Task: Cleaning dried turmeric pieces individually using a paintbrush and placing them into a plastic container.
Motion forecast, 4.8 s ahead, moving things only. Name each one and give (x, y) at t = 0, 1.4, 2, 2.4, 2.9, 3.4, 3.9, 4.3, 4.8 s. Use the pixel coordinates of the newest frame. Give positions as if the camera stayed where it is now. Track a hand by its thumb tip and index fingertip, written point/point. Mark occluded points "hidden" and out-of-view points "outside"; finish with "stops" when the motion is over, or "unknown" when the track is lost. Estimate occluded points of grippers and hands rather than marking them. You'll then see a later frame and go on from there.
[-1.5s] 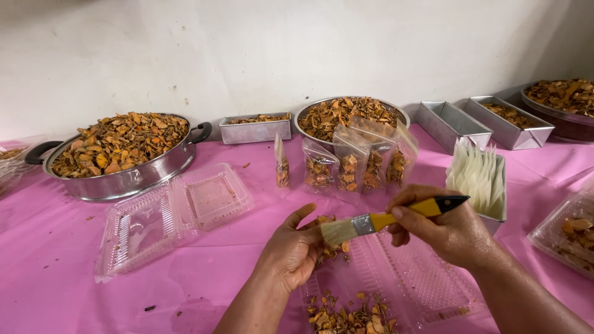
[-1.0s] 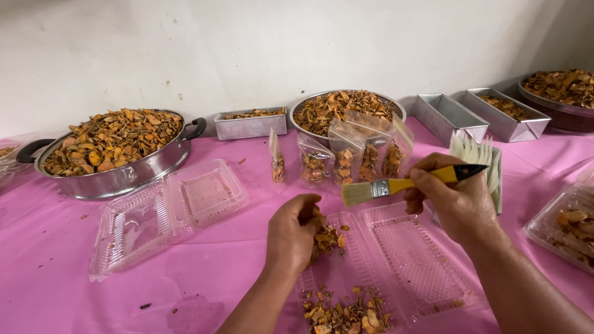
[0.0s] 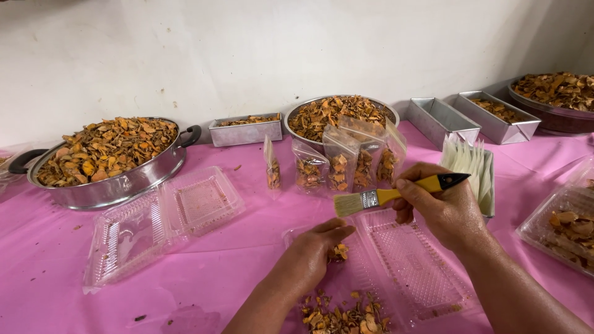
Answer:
yellow-handled paintbrush: (397, 193) (398, 189) (385, 215) (382, 213) (395, 191) (387, 204) (399, 189) stops
flat orange dried turmeric slice: hidden (359, 306) (327, 236) (326, 233) (331, 232) (334, 234) (307, 222) (328, 244) hidden
left hand: (328, 247)/(358, 228) (353, 305)/(356, 314) (332, 237)/(335, 233) (322, 229)/(325, 223) (329, 230)/(332, 226) (330, 232)/(324, 225) (306, 222)/(310, 217) (319, 250)/(335, 242) (358, 333)/(367, 303)
right hand: (398, 183)/(397, 187) (398, 178)/(396, 184) (389, 209)/(385, 215) (386, 207)/(381, 209) (398, 187)/(393, 191) (392, 193)/(390, 200) (402, 178)/(399, 188) (397, 182)/(394, 187) (397, 179)/(397, 187)

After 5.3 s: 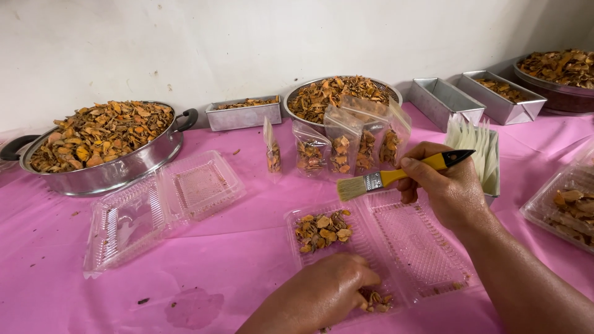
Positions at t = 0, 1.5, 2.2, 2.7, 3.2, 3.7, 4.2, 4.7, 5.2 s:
yellow-handled paintbrush: (402, 173) (406, 169) (402, 182) (395, 193) (399, 197) (398, 173) (400, 201) (399, 173) (400, 170)
pinch of dried turmeric shreds: hidden (351, 294) (340, 287) (331, 236) (330, 229) (328, 214) (329, 215) (326, 220) hidden
left hand: (358, 304)/(371, 299) (335, 302)/(350, 306) (335, 296)/(344, 284) (328, 237)/(331, 221) (324, 224)/(328, 213) (320, 211)/(322, 199) (322, 211)/(325, 200) (323, 214)/(332, 204) (327, 221)/(346, 199)
right hand: (402, 162)/(401, 168) (406, 158)/(404, 164) (407, 169)/(405, 176) (402, 181)/(398, 192) (410, 181)/(403, 192) (408, 168)/(405, 180) (404, 186)/(398, 196) (403, 161)/(398, 168) (403, 162)/(398, 168)

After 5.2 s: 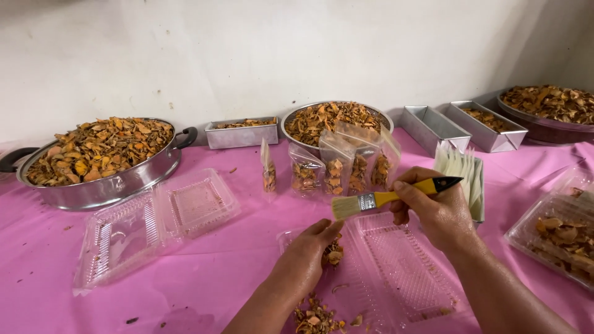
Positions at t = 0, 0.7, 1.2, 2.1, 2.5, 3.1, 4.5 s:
yellow-handled paintbrush: (394, 195) (373, 260) (346, 270) (346, 279) (357, 294) (352, 292) (386, 229)
left hand: (322, 243)/(341, 221) (282, 242)/(285, 233) (292, 255)/(287, 240) (278, 251)/(296, 247) (286, 251)/(300, 252) (289, 250)/(298, 258) outside/(367, 320)
right hand: (396, 187)/(391, 192) (373, 254)/(368, 259) (354, 274)/(346, 273) (358, 289)/(344, 281) (368, 302)/(353, 301) (362, 302)/(350, 299) (396, 228)/(385, 219)

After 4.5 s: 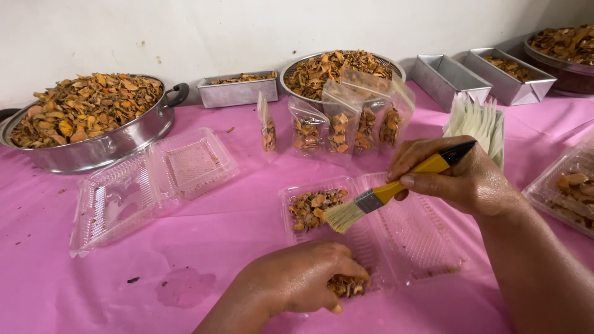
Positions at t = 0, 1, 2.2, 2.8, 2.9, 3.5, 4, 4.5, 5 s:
yellow-handled paintbrush: (394, 186) (396, 183) (390, 184) (394, 174) (394, 175) (406, 152) (401, 164) (398, 175) (408, 155)
small bunch of dried turmeric slices: (347, 285) (353, 280) (332, 270) (328, 264) (328, 257) (333, 209) (334, 207) (333, 207) (331, 203)
left hand: (337, 310)/(370, 279) (330, 284)/(345, 286) (312, 274)/(328, 276) (320, 268)/(334, 265) (324, 261)/(336, 259) (328, 210)/(335, 199) (330, 206)/(334, 198) (328, 203)/(333, 194) (327, 200)/(333, 190)
right hand: (406, 185)/(394, 176) (407, 181)/(398, 170) (399, 182)/(389, 172) (409, 172)/(399, 162) (410, 172)/(399, 163) (419, 135)/(410, 142) (411, 144)/(404, 153) (411, 155)/(406, 160) (420, 134)/(415, 143)

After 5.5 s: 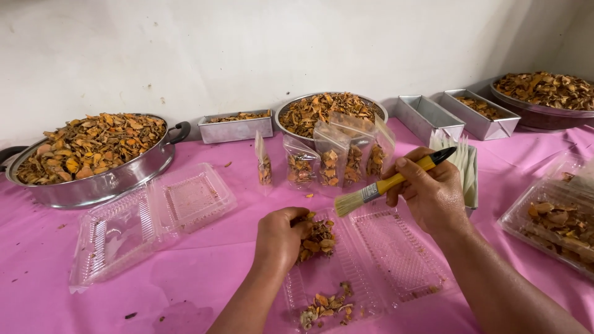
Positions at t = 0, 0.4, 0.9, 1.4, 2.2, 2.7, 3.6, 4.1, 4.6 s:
yellow-handled paintbrush: (393, 181) (393, 179) (400, 174) (404, 175) (464, 214) (443, 273) (385, 284) stops
left hand: (314, 222)/(311, 212) (305, 240)/(319, 226) (309, 193)/(322, 192) (302, 197)/(304, 209) (316, 225)/(328, 226) (349, 285)/(349, 296) outside outside/(343, 333) (342, 304)/(343, 317)
right hand: (398, 160)/(399, 167) (400, 162)/(401, 170) (411, 159)/(409, 166) (412, 157)/(407, 167) (469, 198)/(462, 206) (452, 290)/(454, 284) (395, 311)/(375, 292) stops

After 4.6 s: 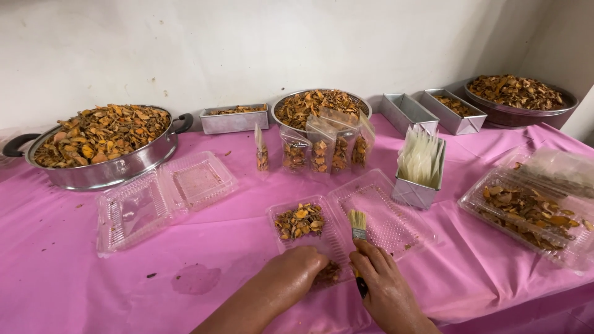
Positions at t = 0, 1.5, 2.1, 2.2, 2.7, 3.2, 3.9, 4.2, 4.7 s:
yellow-handled paintbrush: (360, 250) (371, 248) (377, 265) (385, 269) (415, 245) (427, 255) (367, 261) (346, 263) (334, 265)
clear plastic clamshell container with turmeric: (344, 227) (344, 227) (344, 227) (344, 227) (344, 227) (344, 227) (344, 227) (339, 238) (338, 236)
pinch of small dried turmeric bits: (328, 273) (328, 268) (315, 247) (315, 244) (308, 210) (302, 203) hidden hidden hidden
left hand: (328, 268)/(328, 278) (321, 263)/(330, 272) (318, 242)/(322, 235) (317, 239)/(319, 232) (306, 213)/(303, 202) (290, 207)/(308, 205) (300, 268)/(316, 259) (279, 259)/(286, 244) (284, 270)/(286, 247)
right hand: (370, 273)/(351, 257) (367, 265)/(363, 252) (395, 264)/(381, 259) (398, 263)/(384, 259) (425, 241)/(413, 237) (440, 252)/(430, 249) (369, 281)/(361, 266) (345, 264)/(341, 257) (336, 254)/(335, 258)

